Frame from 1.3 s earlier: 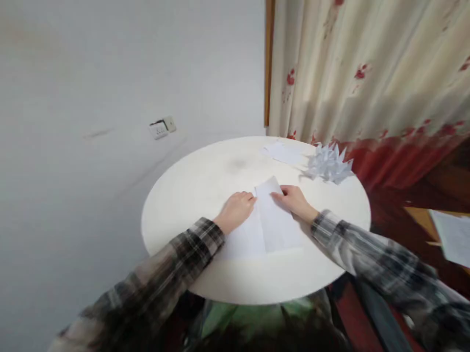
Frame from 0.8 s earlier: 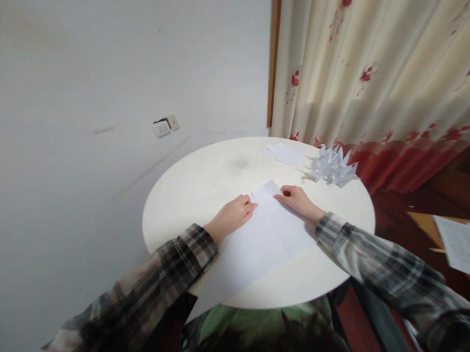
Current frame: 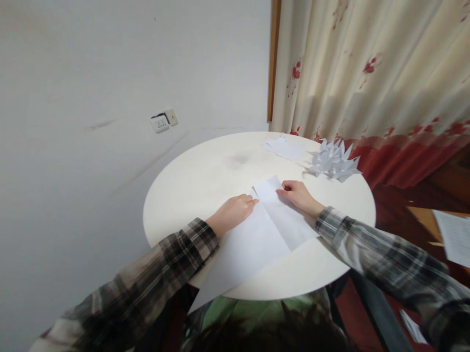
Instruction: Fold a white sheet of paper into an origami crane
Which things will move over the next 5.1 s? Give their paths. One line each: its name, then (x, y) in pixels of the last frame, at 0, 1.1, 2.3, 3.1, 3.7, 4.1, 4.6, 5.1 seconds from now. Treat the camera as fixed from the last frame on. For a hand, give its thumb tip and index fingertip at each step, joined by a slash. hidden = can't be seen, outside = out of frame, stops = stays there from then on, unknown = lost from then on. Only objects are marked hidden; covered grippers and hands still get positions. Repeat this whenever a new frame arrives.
right hand: (278, 191)/(286, 195) (279, 190)/(285, 195) (280, 190)/(285, 195) (281, 192)/(291, 199) (283, 194)/(291, 199) (283, 194)/(295, 199) (284, 193)/(289, 197) (284, 193)/(291, 196)

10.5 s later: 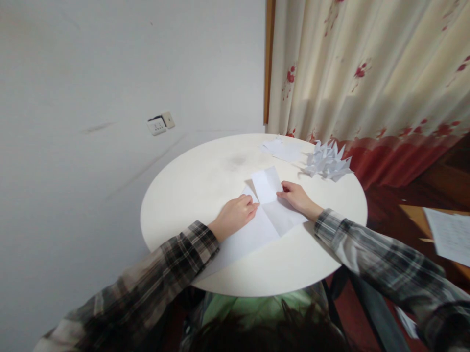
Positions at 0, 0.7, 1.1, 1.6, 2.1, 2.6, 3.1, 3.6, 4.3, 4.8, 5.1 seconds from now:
white sheet of paper: (261, 219) (262, 220) (262, 220) (262, 216) (263, 216) (262, 216) (263, 216) (264, 216) (264, 210) stops

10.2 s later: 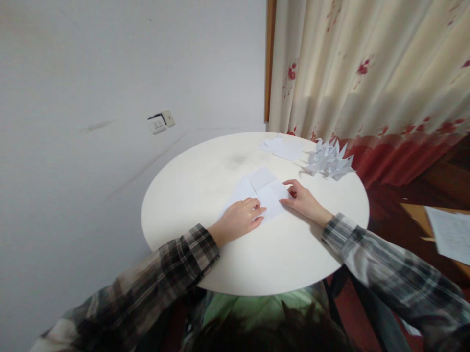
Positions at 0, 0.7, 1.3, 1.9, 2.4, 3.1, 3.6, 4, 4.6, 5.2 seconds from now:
white sheet of paper: (260, 196) (253, 198) (254, 200) (254, 199) (254, 196) (253, 192) (252, 192) stops
left hand: (262, 219)/(265, 212) (260, 224)/(265, 221) (262, 227)/(267, 226) (261, 225)/(266, 224) (262, 212)/(267, 214) (249, 191)/(271, 204) (266, 211)/(268, 210) (269, 224)/(271, 212) (260, 216)/(266, 209) (260, 219)/(264, 215)
right hand: (281, 201)/(282, 186) (274, 222)/(269, 221) (272, 224)/(268, 224) (272, 223)/(269, 223) (272, 221)/(267, 221) (265, 205)/(271, 206) (261, 208)/(268, 213) (264, 207)/(270, 211) (263, 207)/(266, 211) (257, 211)/(261, 217)

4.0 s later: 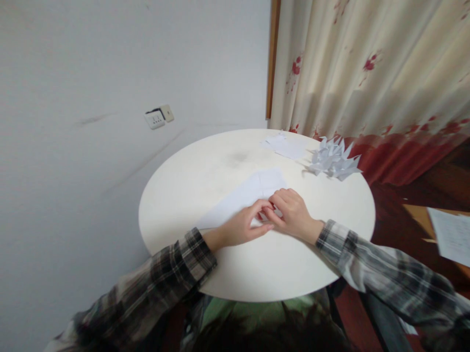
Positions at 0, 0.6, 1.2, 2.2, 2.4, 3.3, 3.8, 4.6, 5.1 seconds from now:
left hand: (271, 226)/(274, 213) (261, 217)/(268, 210) (262, 220)/(266, 216) (263, 219)/(264, 217) (263, 218)/(264, 218) (263, 215)/(270, 201) (272, 225)/(274, 195) (265, 220)/(272, 200) (265, 221)/(272, 201)
right hand: (266, 208)/(272, 212) (266, 208)/(268, 212) (259, 212)/(262, 219) (248, 226)/(259, 223) (249, 226)/(259, 224) (260, 204)/(261, 206) (262, 197)/(266, 211) (261, 204)/(267, 211) (260, 207)/(268, 213)

